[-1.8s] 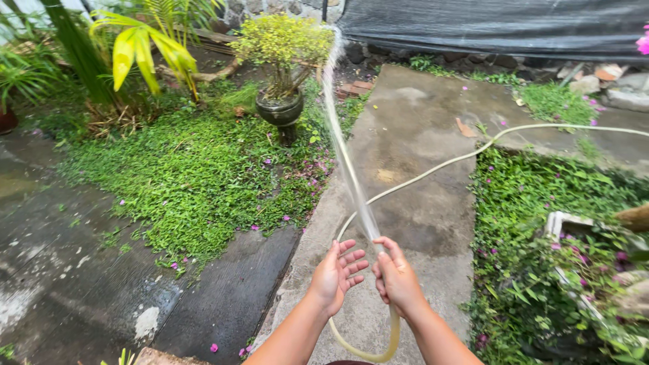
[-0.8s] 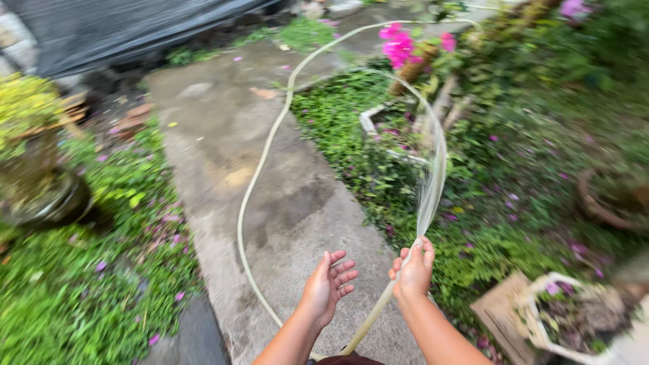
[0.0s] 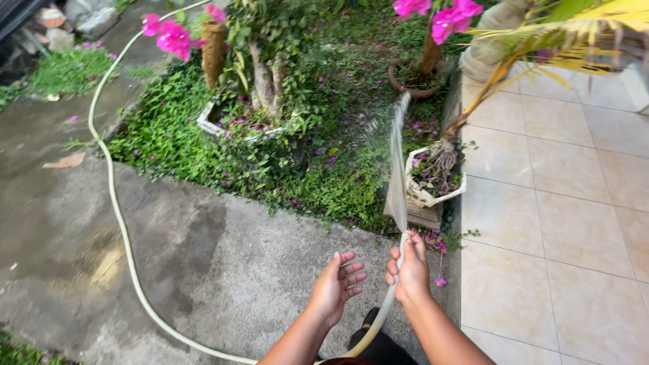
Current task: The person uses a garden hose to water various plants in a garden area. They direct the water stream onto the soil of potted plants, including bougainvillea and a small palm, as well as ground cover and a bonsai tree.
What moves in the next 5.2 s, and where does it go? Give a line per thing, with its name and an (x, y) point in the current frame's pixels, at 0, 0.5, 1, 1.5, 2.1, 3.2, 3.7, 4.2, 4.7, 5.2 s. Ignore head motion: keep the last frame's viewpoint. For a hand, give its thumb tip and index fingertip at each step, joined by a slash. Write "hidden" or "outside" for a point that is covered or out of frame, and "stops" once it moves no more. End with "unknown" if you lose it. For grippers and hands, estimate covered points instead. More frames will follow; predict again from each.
pale yellow garden hose: (381, 316) (434, 249) (424, 243) (389, 247) (339, 265) (352, 277) (376, 298) (374, 295) stops
left hand: (336, 255)/(354, 256) (379, 199)/(395, 202) (370, 186)/(387, 189) (325, 176)/(335, 176) (260, 210)/(275, 208) (291, 224)/(302, 225) (328, 217)/(337, 224) (364, 221)/(371, 230) stops
right hand: (410, 241)/(405, 233) (462, 166)/(455, 159) (433, 169)/(426, 160) (375, 175)/(368, 168) (317, 191)/(315, 192) (329, 225)/(326, 220) (373, 237)/(373, 237) (396, 237)/(401, 235) (388, 233)/(393, 236) (396, 236)/(399, 240)

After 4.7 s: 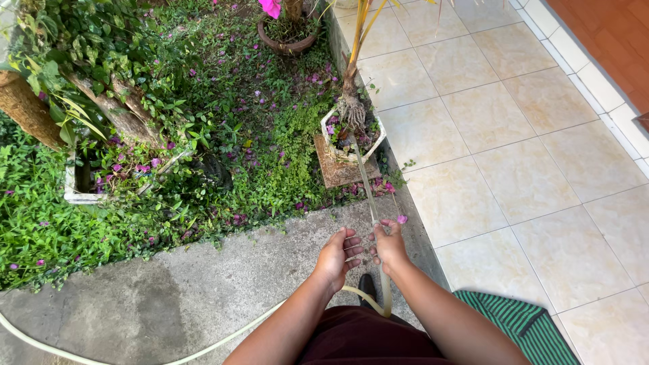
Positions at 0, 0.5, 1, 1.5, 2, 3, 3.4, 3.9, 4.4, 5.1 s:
pale yellow garden hose: (386, 294) (387, 295) (388, 296) (388, 305) (395, 304) (417, 291) (417, 284) (417, 283) (419, 282) (424, 289)
left hand: (342, 230)/(354, 234) (343, 230)/(354, 234) (343, 230)/(355, 235) (343, 241)/(355, 246) (350, 245)/(361, 250) (369, 231)/(380, 233) (370, 229)/(381, 230) (372, 227)/(384, 228) (376, 224)/(387, 226) (380, 226)/(390, 229)
right hand: (375, 225)/(380, 224) (384, 225)/(388, 224) (386, 223)/(389, 223) (383, 233)/(388, 232) (390, 233)/(393, 232) (398, 226)/(399, 225) (399, 215)/(400, 214) (399, 213)/(400, 212) (401, 211)/(401, 210) (408, 220)/(409, 219)

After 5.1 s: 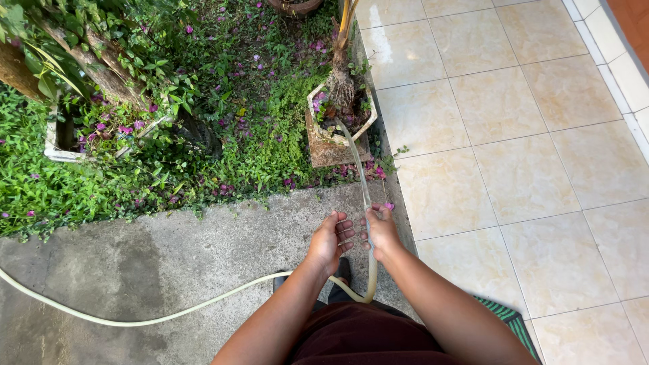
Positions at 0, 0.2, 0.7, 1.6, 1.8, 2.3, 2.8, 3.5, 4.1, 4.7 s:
pale yellow garden hose: (372, 280) (374, 274) (374, 277) (368, 273) (369, 270) (346, 268) (334, 272) (293, 277) (282, 275) (298, 277)
left hand: (333, 213)/(345, 216) (338, 212)/(349, 215) (337, 210)/(348, 213) (314, 213)/(325, 217) (297, 218)/(310, 220) (281, 212)/(294, 214) (250, 213)/(267, 212) (195, 225)/(216, 219) (181, 222)/(206, 215) (194, 219)/(218, 213)
right hand: (367, 209)/(370, 208) (374, 204)/(376, 204) (367, 207)/(370, 206) (345, 206)/(344, 202) (344, 206)/(344, 203) (336, 193)/(334, 191) (308, 201)/(306, 199) (273, 192)/(269, 188) (263, 179)/(258, 174) (288, 183)/(287, 179)

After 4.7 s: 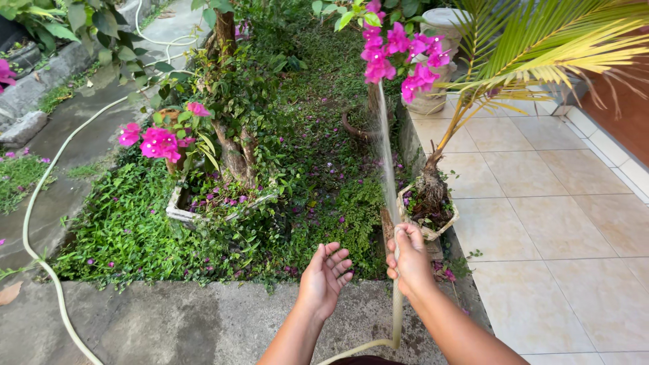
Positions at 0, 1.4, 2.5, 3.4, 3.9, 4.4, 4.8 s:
pale yellow garden hose: (396, 317) (387, 325) (389, 330) (383, 329) (385, 333) (363, 331) (360, 318)
left hand: (320, 246)/(337, 247) (299, 264)/(314, 263) (294, 304)/(306, 299) (286, 306)/(298, 300) (279, 315)/(289, 309) (268, 320)/(280, 312) (272, 299)/(285, 292)
right hand: (400, 231)/(397, 229) (361, 246)/(356, 244) (336, 279)/(333, 280) (325, 280)/(323, 281) (320, 311)/(316, 310) (316, 275)/(313, 273) (331, 248)/(328, 247)

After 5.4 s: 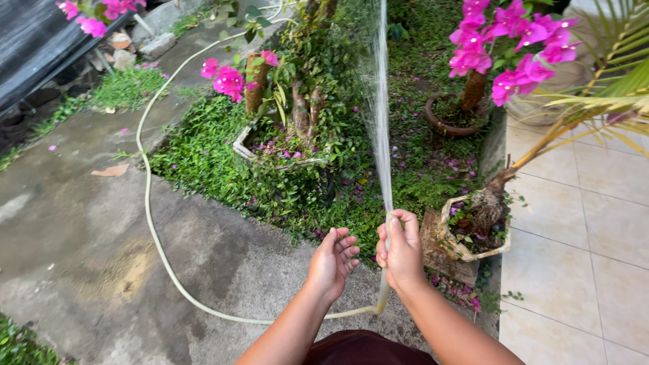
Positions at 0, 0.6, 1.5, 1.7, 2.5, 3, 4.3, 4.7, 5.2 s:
pale yellow garden hose: (383, 294) (392, 318) (391, 332) (388, 331) (394, 303) (454, 261) (360, 207) (357, 220) (360, 230)
left hand: (332, 230)/(346, 232) (343, 243)/(350, 244) (336, 258)/(341, 260) (335, 258)/(344, 261) (375, 256)/(382, 262) (447, 269)/(451, 281) (371, 198)/(373, 197) (352, 177)/(358, 178) (345, 170)/(351, 173)
right hand: (394, 220)/(391, 216) (376, 254)/(372, 253) (363, 264)/(359, 262) (362, 257)/(359, 255) (436, 230)/(431, 230) (493, 217)/(490, 216) (388, 160)/(395, 154) (382, 173)/(389, 166) (382, 183)/(387, 176)

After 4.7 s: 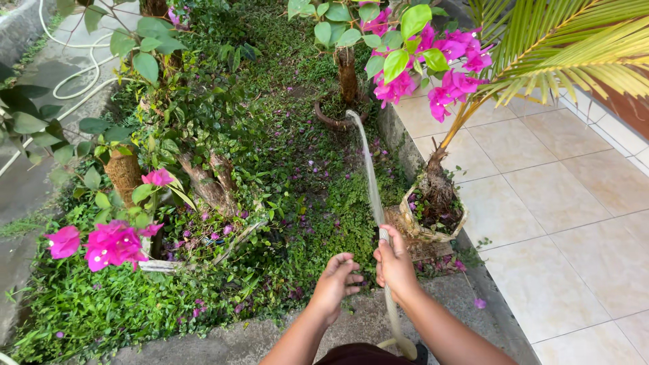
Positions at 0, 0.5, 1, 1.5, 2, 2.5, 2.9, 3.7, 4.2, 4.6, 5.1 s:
pale yellow garden hose: (392, 314) (403, 324) (399, 318) (392, 322) (393, 323) (394, 324) (401, 322) (409, 320) (410, 319) (406, 319) (404, 318)
left hand: (350, 263)/(353, 257) (336, 259)/(342, 256) (342, 259)/(349, 255) (340, 259)/(346, 256) (342, 258)/(348, 256) (343, 256)/(349, 255) (345, 255)/(351, 253) (352, 248)/(358, 246) unknown
right hand: (381, 243)/(381, 227) (389, 253)/(385, 240) (388, 246)/(385, 232) (377, 253)/(374, 239) (378, 253)/(374, 240) (379, 254)/(375, 242) (390, 248)/(387, 235) (402, 244)/(400, 232) (402, 245)/(398, 233) (396, 247)/(392, 235) (395, 244)/(391, 232)

